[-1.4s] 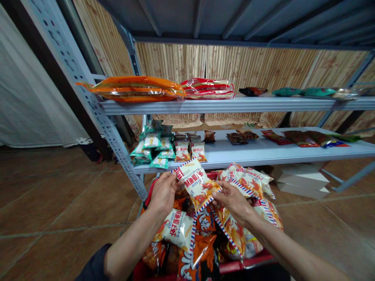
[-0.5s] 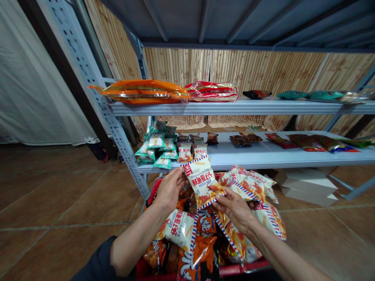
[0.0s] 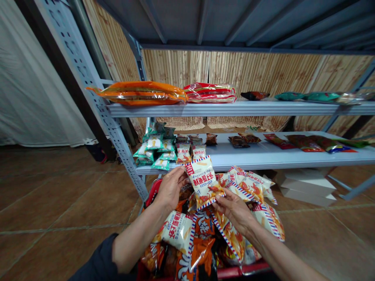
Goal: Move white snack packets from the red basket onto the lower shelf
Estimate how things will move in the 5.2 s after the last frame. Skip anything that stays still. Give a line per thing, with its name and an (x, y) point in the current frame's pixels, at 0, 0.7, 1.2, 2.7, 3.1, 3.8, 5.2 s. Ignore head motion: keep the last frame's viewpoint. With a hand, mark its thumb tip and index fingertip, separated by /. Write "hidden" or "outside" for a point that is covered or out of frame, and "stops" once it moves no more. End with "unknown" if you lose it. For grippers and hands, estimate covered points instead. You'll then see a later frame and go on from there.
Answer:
white snack packet with red lettering: (203, 182) (208, 180) (214, 182) (205, 186) (207, 183) stops
left hand: (186, 168)/(187, 168) (190, 162)/(190, 162) (198, 162)/(197, 162) (189, 170)/(191, 170) (201, 184)/(203, 183) (201, 184)/(203, 179) (209, 193)/(204, 174)
right hand: (218, 196)/(217, 191) (222, 195)/(220, 189) (228, 202)/(225, 192) (218, 208)/(218, 199) (219, 204)/(220, 197) (217, 200)/(215, 191) (217, 198)/(220, 192)

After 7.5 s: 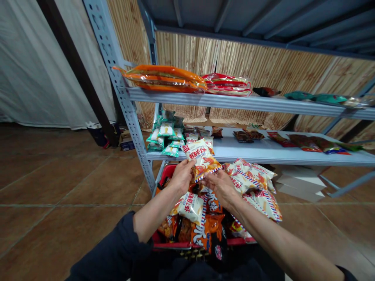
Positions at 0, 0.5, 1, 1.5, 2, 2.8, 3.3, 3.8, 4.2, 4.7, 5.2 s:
white snack packet with red lettering: (202, 158) (219, 158) (219, 160) (214, 161) (213, 160) (214, 157) (212, 163) (217, 168) stops
left hand: (197, 160)/(197, 161) (216, 159)/(214, 159) (215, 160)/(214, 160) (211, 162)/(211, 159) (211, 162)/(210, 159) (218, 163)/(214, 155) (214, 170)/(210, 158) (215, 177)/(213, 161) (211, 176)/(211, 168) (210, 174)/(211, 170) (210, 172)/(213, 171)
right hand: (206, 173)/(208, 170) (222, 176)/(226, 175) (227, 174)/(228, 173) (230, 170)/(227, 167) (226, 167)/(220, 165) (217, 174)/(219, 158) (225, 163)/(226, 152) (222, 152)/(218, 154) (224, 149)/(221, 151) (224, 147)/(221, 149) (223, 146)/(219, 147)

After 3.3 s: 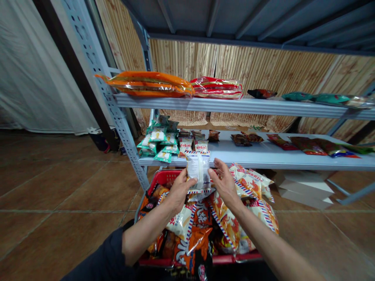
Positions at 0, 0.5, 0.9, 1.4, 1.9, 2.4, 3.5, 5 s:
white snack packet with red lettering: (199, 172) (203, 176) (204, 175) (204, 174) (203, 175) (197, 174) (191, 173) (202, 166)
left hand: (199, 179)/(196, 165) (200, 188)/(200, 169) (196, 186)/(198, 177) (194, 184)/(198, 178) (195, 182)/(200, 179) (189, 179)/(194, 178) (188, 172)/(190, 170) (197, 174)/(197, 170)
right hand: (212, 171)/(215, 159) (208, 159)/(206, 161) (212, 156)/(210, 158) (212, 154)/(210, 156) (210, 153)/(207, 153) (212, 158)/(212, 159) (206, 174)/(204, 169) (210, 177)/(209, 172)

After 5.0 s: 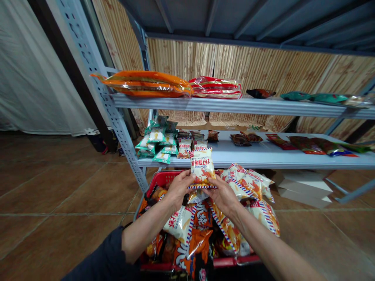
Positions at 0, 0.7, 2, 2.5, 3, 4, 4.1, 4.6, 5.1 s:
white snack packet with red lettering: (202, 167) (196, 178) (191, 150) (197, 150) (201, 149) (198, 147) stops
left hand: (197, 175)/(197, 171) (194, 179)/(195, 178) (191, 157)/(189, 155) (196, 156)/(193, 154) (198, 156)/(197, 156) (197, 155)/(194, 150) (197, 156)/(194, 151) (197, 154)/(195, 151) (198, 153)/(194, 148)
right hand: (210, 178)/(209, 173) (205, 179)/(201, 179) unknown

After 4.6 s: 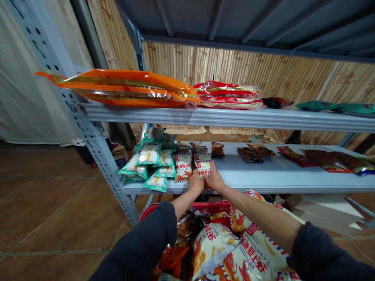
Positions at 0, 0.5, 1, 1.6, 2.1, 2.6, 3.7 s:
left hand: (202, 177)/(199, 172) (203, 176)/(198, 168) (203, 178)/(198, 170) (191, 175)/(189, 165) (192, 177)/(191, 165) (195, 179)/(194, 166) (189, 177)/(192, 173)

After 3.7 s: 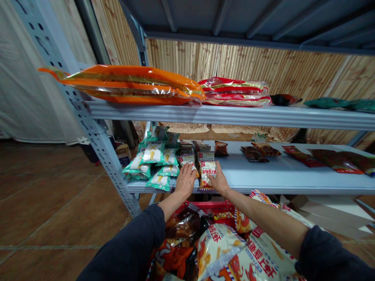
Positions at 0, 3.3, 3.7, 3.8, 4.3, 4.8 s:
white snack packet with red lettering: (219, 247) (219, 247) (219, 247) (219, 247) (224, 237) (215, 232)
left hand: (193, 176)/(196, 172) (189, 174)/(192, 171) (198, 183)/(202, 181) (204, 193)/(208, 193) (226, 277)/(230, 235) (208, 251)/(215, 229)
right hand: (210, 175)/(216, 161) (188, 151)/(185, 143) (204, 150)/(199, 149) (210, 159)/(204, 157) (272, 242)/(254, 229) (253, 248)/(237, 240)

